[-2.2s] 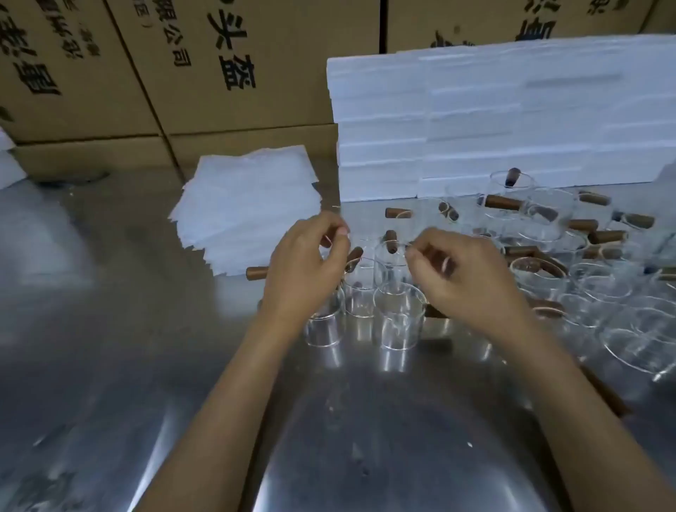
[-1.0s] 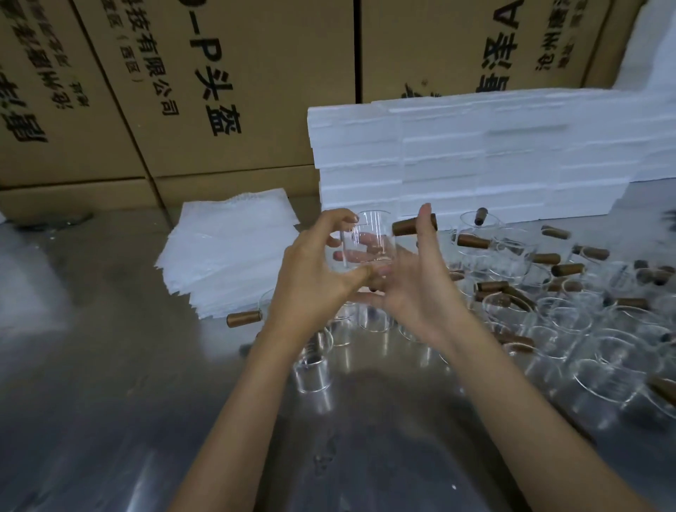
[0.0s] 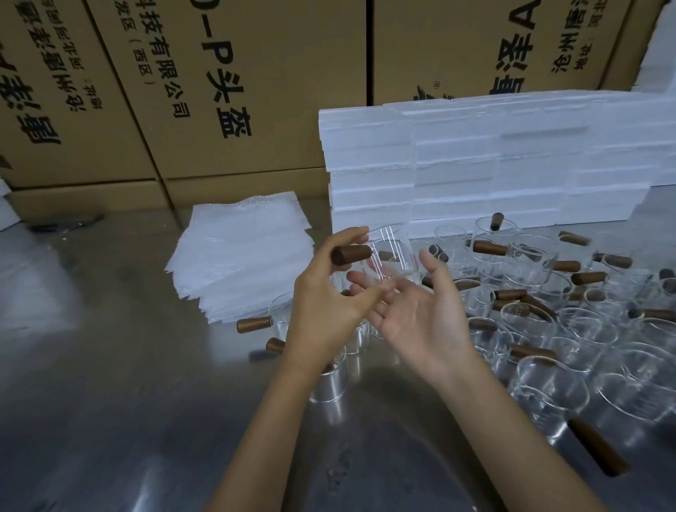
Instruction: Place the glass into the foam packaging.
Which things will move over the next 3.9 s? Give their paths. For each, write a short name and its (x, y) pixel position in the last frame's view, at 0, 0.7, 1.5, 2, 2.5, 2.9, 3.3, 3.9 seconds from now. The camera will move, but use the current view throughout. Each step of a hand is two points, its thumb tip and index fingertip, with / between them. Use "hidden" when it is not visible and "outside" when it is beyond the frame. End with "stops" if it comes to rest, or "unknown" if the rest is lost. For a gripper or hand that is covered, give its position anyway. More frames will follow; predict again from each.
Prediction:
glass cup with wooden handle: (389, 253) (372, 254) (363, 255) (361, 258) (359, 244) (347, 265) (411, 232) (418, 228)
bubble wrap bag: (245, 243) (245, 243) (245, 243) (245, 243) (245, 243) (245, 243) (245, 243) (308, 197)
left hand: (389, 286)/(368, 233) (377, 278)/(362, 226) (377, 281)/(357, 243) (361, 287)/(352, 227) (367, 263)/(342, 229) (361, 251)/(346, 240) (261, 196)/(269, 189) (282, 199)/(290, 202)
right hand: (411, 250)/(368, 263) (365, 272)/(390, 238) (377, 266)/(372, 252) (402, 263)/(400, 249) (398, 261)/(390, 262) (373, 275)/(351, 295) (414, 259)/(400, 266) (420, 253)/(405, 262)

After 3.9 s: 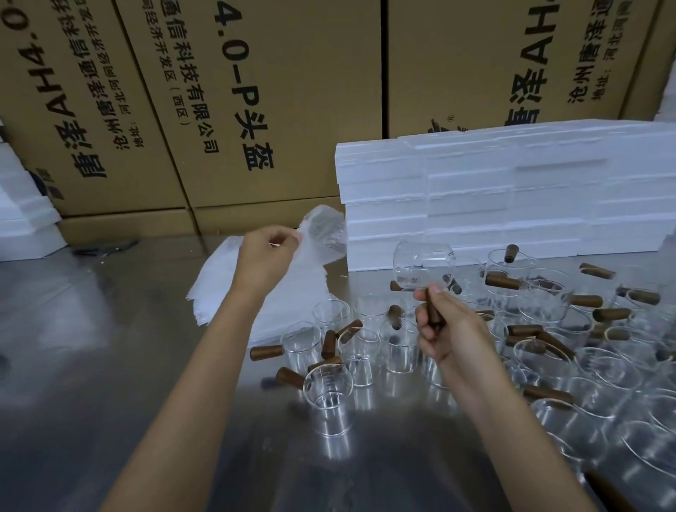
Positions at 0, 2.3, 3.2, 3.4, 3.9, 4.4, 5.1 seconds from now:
glass cup with wooden handle: (424, 265) (383, 322) (404, 340) (424, 375) (392, 400) (393, 401) (392, 408)
bubble wrap bag: (315, 239) (397, 324) (426, 308) (442, 349) (401, 377) (391, 381) (392, 406)
left hand: (296, 233)/(303, 236) (387, 290)/(380, 273) (412, 360)/(388, 321) (417, 414)/(406, 370) (387, 389)/(382, 354) (384, 375)/(383, 361) (395, 386)/(388, 384)
right hand: (427, 288)/(412, 297) (406, 338)/(388, 335) (431, 319)/(423, 330) (443, 354)/(445, 361) (417, 380)/(407, 371) (406, 373)/(401, 365) (411, 402)/(399, 409)

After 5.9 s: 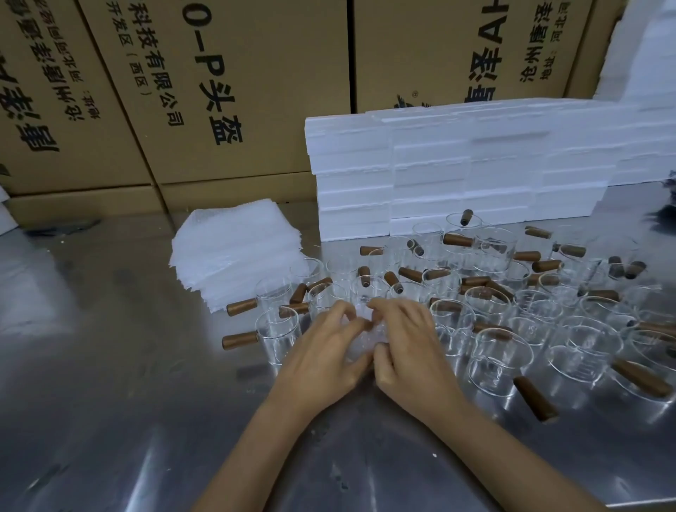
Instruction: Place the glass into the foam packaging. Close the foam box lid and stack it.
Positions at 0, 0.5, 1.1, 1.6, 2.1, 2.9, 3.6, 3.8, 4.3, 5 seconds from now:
glass cup with wooden handle: (365, 340) (369, 323) (369, 323) (369, 323) (369, 323) (369, 323) (368, 310) (369, 309) (337, 278) (292, 329)
bubble wrap bag: (365, 338) (373, 331) (373, 331) (373, 331) (373, 331) (373, 331) (369, 308) (370, 306) (340, 275) (294, 326)
white foam box lid: (349, 133) (349, 133) (350, 129) (331, 135) (274, 310) (268, 313) (281, 306) (266, 291) (245, 261) (264, 259)
white foam box base: (351, 162) (351, 162) (352, 157) (336, 164) (287, 360) (274, 360) (318, 360) stops
left hand: (377, 347)/(373, 326) (306, 226)/(307, 212) (325, 168)/(323, 141) (294, 168)/(283, 142) (201, 337)/(204, 352) (216, 317)/(206, 328) (258, 339)/(251, 283) (242, 317)/(240, 285) (233, 280)/(238, 279) (255, 281)/(256, 277)
right hand: (385, 342)/(369, 306) (392, 267)/(388, 233) (388, 160)/(394, 146) (388, 161)/(385, 145) (355, 328)/(372, 315) (324, 329)/(344, 333) (353, 332)/(373, 284) (357, 333)/(367, 307) (344, 298)/(342, 282) (301, 346)/(275, 304)

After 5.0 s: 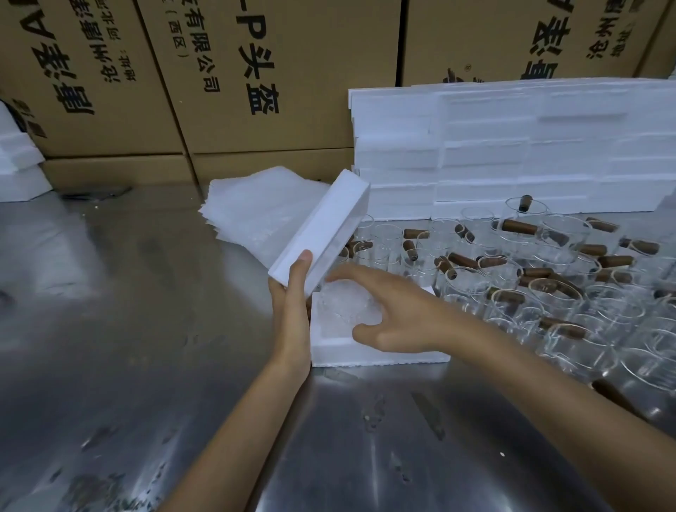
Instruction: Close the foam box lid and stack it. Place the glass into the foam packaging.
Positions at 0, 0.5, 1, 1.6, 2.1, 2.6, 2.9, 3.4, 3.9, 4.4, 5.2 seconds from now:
bubble wrap bag: (346, 306) (345, 311) (360, 305) hidden hidden hidden hidden hidden hidden hidden hidden
white foam box lid: (320, 232) (327, 234) (324, 221) (376, 292) (376, 297) (380, 298) (377, 299) (382, 297) (348, 297) (235, 286) (160, 237)
white foam box base: (378, 340) (378, 340) (378, 340) (378, 340) (378, 340) (378, 340) (378, 340) (378, 340) (350, 347) (209, 328) (147, 263)
left hand: (309, 255)/(303, 252) (313, 257)/(306, 250) (304, 258)/(289, 236) (344, 337)/(323, 258) (347, 344)/(326, 268) (341, 266)/(324, 227) (375, 292)/(371, 256) (368, 278)/(369, 241) (298, 279)/(286, 258) (306, 320)/(288, 281) (191, 269)/(186, 232)
right hand: (355, 328)/(327, 282) (345, 324)/(320, 285) (439, 212)/(423, 212) (426, 283)/(426, 257) (427, 287)/(427, 258) (431, 275)/(421, 256) (386, 293)/(374, 256) (412, 273)/(400, 252) (408, 295)/(411, 307) (309, 282)/(301, 294) (355, 292)/(340, 304)

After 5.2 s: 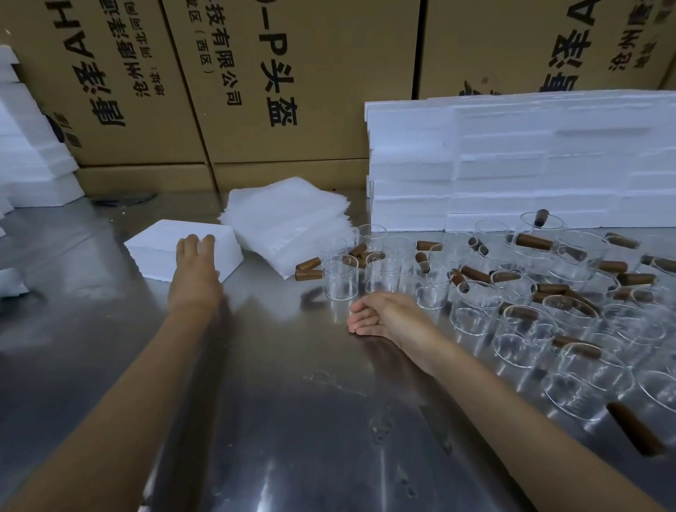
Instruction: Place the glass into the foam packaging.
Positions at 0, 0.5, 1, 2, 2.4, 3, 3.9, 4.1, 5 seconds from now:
white foam box lid: (411, 164) (411, 164) (411, 164) (405, 154) (407, 225) (409, 325) (247, 311) (257, 303) (250, 297)
white foam box base: (411, 189) (411, 189) (411, 189) (406, 182) (402, 267) (408, 371) (389, 344) (390, 342) (414, 326)
glass cup with wooden handle: (341, 278) (341, 278) (341, 278) (341, 278) (341, 278) (341, 278) (341, 278) (341, 278) (396, 220)
left hand: (209, 275)/(206, 240) (295, 227)/(287, 189) (387, 192)/(352, 172) (366, 183)/(352, 157) (348, 256)/(320, 204) (374, 374)/(342, 263) (221, 348)/(215, 288) (244, 318)/(231, 264) (387, 211)/(392, 193)
right hand: (366, 303)/(351, 314) (373, 286)/(360, 291) (454, 199)/(457, 194) (449, 186)/(445, 180) (475, 266)/(480, 294) (473, 370)/(467, 330) (404, 365)/(400, 318) (404, 367)/(401, 321) (438, 207)/(398, 245)

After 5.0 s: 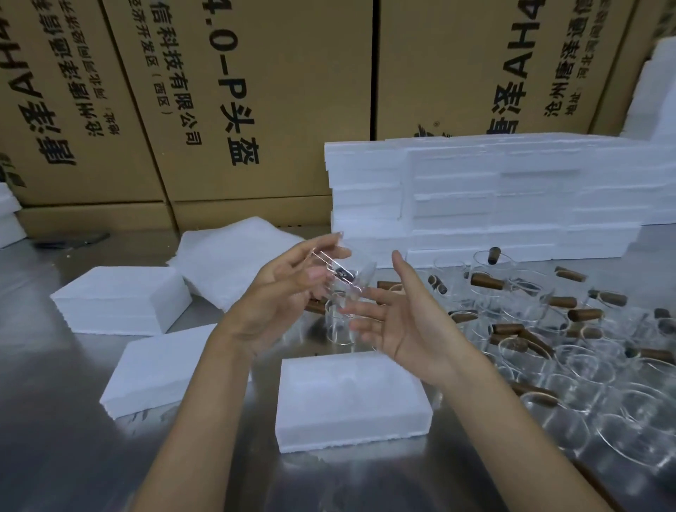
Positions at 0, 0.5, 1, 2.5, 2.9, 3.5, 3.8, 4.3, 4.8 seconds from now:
glass cup with wooden handle: (342, 271) (370, 258) (370, 267) (388, 275) (344, 277) (375, 278) (371, 275) (371, 273) (363, 295)
left hand: (328, 265)/(339, 242) (347, 259)/(353, 256) (378, 278)/(353, 254) (391, 308)/(361, 243) (359, 300)/(356, 247) (368, 293)/(355, 263) (364, 303)/(353, 261) (363, 293)/(352, 260) (336, 263)/(345, 289)
right hand: (386, 255)/(350, 294) (400, 254)/(405, 251) (409, 264)/(411, 253) (403, 274)/(370, 276) (390, 282)/(389, 255) (409, 272)/(403, 272) (403, 277)/(400, 271) (405, 273)/(396, 270) (403, 267)/(389, 296)

